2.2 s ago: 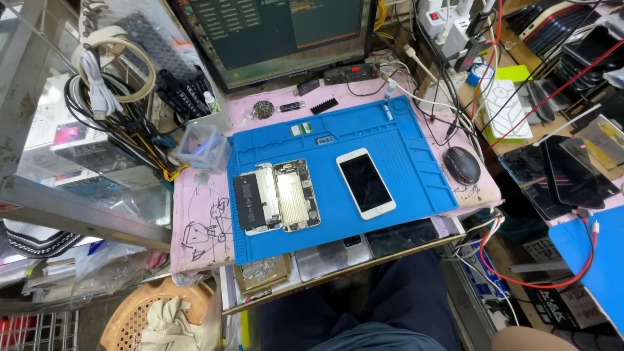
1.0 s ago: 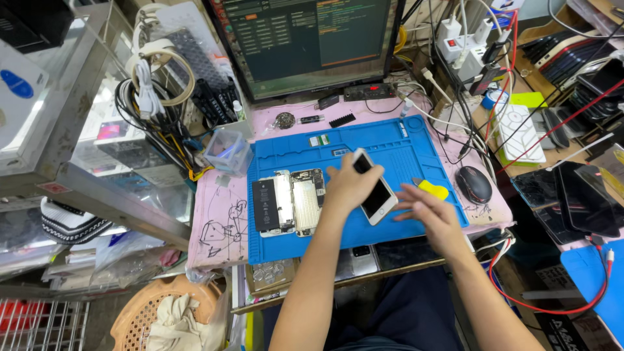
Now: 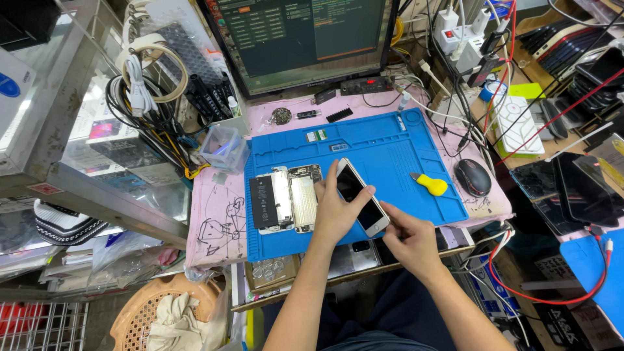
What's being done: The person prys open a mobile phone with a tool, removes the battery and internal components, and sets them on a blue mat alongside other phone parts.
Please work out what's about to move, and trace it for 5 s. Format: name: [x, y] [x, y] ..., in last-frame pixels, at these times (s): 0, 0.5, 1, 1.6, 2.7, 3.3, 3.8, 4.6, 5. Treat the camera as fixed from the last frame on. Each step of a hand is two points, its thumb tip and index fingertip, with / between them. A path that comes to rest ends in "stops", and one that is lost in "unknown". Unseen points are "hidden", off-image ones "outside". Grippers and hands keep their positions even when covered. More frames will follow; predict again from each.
white smartphone body with taped interior: [358, 198] [366, 190] [363, 189] [387, 190] [373, 186] [372, 185] [366, 178] [381, 173] [382, 175]
white-framed phone screen with black back: [358, 198] [364, 191] [360, 190] [385, 190] [370, 191] [371, 187] [363, 182] [369, 175] [372, 177]
left hand: [372, 190]/[332, 160] [380, 217]/[342, 162] [374, 198]/[337, 164] [394, 214]/[399, 171] [385, 197]/[361, 166] [387, 198]/[375, 166] [373, 198]/[370, 163] [375, 193]/[366, 160] [383, 202]/[376, 164]
right hand: [390, 228]/[383, 202] [385, 226]/[385, 204] [383, 224]/[382, 197] [406, 205]/[405, 179] [389, 197]/[381, 173] [389, 192]/[383, 172] [381, 193]/[377, 168] [371, 214]/[380, 180] [381, 218]/[380, 144]

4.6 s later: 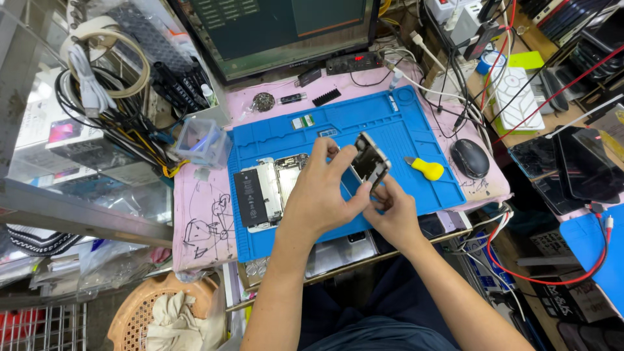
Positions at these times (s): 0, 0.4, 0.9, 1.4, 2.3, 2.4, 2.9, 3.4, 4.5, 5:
white smartphone body with taped interior: [371, 164] [373, 168] [395, 207] [383, 234] [380, 214] [382, 210] [395, 198] [395, 194] [381, 199] [380, 201]
white-framed phone screen with black back: [358, 170] [361, 173] [366, 171] [365, 175] [344, 147] [335, 144] [239, 175] [245, 194] [250, 197] [250, 197]
left hand: [366, 187]/[355, 153] [374, 198]/[365, 158] [360, 188]/[363, 159] [354, 186]/[343, 187] [342, 161]/[341, 153] [334, 160]/[331, 144] [227, 183]/[217, 165] [232, 199]/[224, 190] [365, 218]/[371, 212] [362, 222]/[367, 216]
right hand: [364, 205]/[371, 169] [374, 212]/[369, 133] [387, 232]/[418, 191] [399, 254]/[386, 239] [385, 249]/[379, 235] [386, 247]/[382, 233] [397, 235]/[392, 220] [396, 233]/[392, 216] [382, 244]/[378, 221] [381, 247]/[376, 222]

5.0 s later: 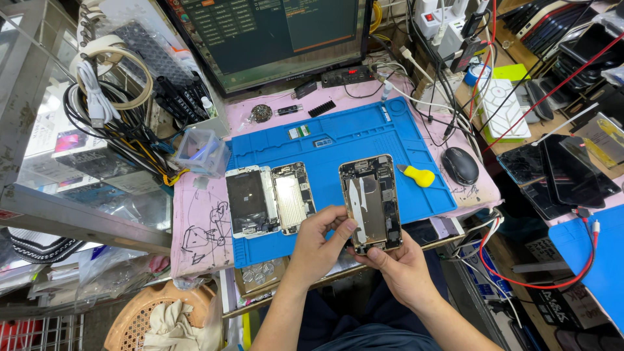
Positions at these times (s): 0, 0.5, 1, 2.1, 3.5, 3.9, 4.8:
white smartphone body with taped interior: [371, 203] [368, 204] [358, 183] [362, 178] [361, 177] [357, 178] [291, 196]
left hand: [353, 223]/[359, 217] [352, 222]/[356, 216] [349, 193]/[341, 177] [297, 239]/[290, 225] [287, 251]/[287, 239] [259, 243]/[259, 233] [240, 224]/[226, 212]
right hand: [372, 247]/[369, 224] [371, 249]/[366, 226] [380, 196]/[381, 188] [386, 184]/[388, 177] [379, 174]/[387, 180] [376, 172]/[381, 175] [309, 191]/[316, 194]

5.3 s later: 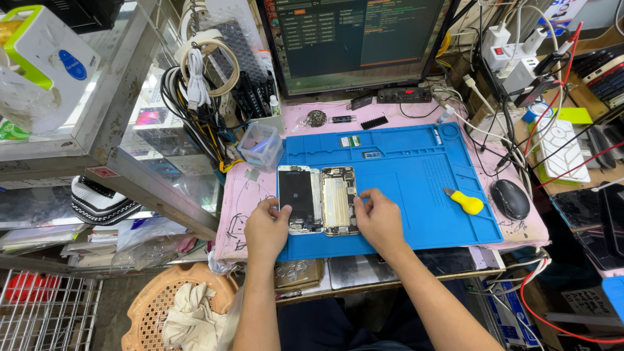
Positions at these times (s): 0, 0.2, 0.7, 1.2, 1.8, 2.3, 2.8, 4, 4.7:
white smartphone body with taped interior: [339, 201] [341, 201] [341, 201] [341, 201] [341, 201] [342, 199] [269, 206] [264, 209] [264, 209]
white-framed phone screen with black back: [295, 198] [293, 198] [254, 211] [259, 206] [271, 200] [271, 200] [271, 200] hidden hidden
left hand: [287, 208]/[276, 202] [281, 207]/[275, 201] [241, 223]/[237, 217] [248, 217]/[236, 212] [313, 213]/[297, 199] [363, 215]/[328, 182] [289, 220]/[255, 209] [341, 236]/[341, 229] [341, 238]/[339, 229]
right hand: [356, 200]/[361, 198] [365, 201]/[364, 197] [365, 200]/[364, 196] [365, 201]/[363, 198] [414, 196]/[412, 192] [426, 199]/[423, 195] [422, 197]/[420, 193] [424, 199]/[422, 195] [371, 177]/[362, 166]

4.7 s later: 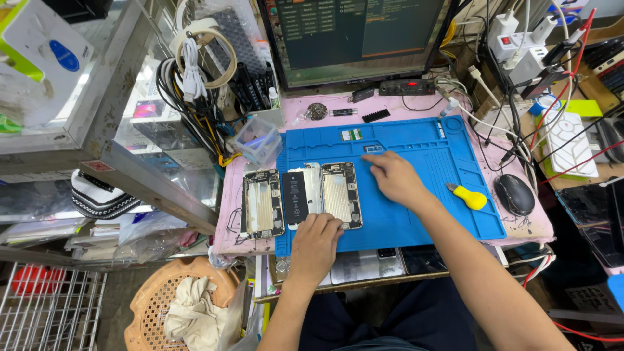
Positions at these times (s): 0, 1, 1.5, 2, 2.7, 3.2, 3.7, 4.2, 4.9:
open phone housing with ribbed silver interior: [341, 196] [378, 191] [401, 192] [403, 190] [403, 188] [401, 184] [386, 168] stops
left hand: [342, 232]/[340, 223] [353, 207]/[347, 188] [388, 187]/[387, 171] [391, 188]/[386, 168] [391, 187]/[379, 155] [388, 183]/[374, 152] [373, 173]/[347, 158] stops
right hand: [373, 170]/[364, 159] [392, 180]/[390, 153] [416, 184]/[415, 156] [416, 184]/[413, 158] [419, 179]/[414, 158] [420, 177]/[414, 162] [416, 188]/[409, 171] [417, 188]/[410, 171] [415, 195]/[409, 177]

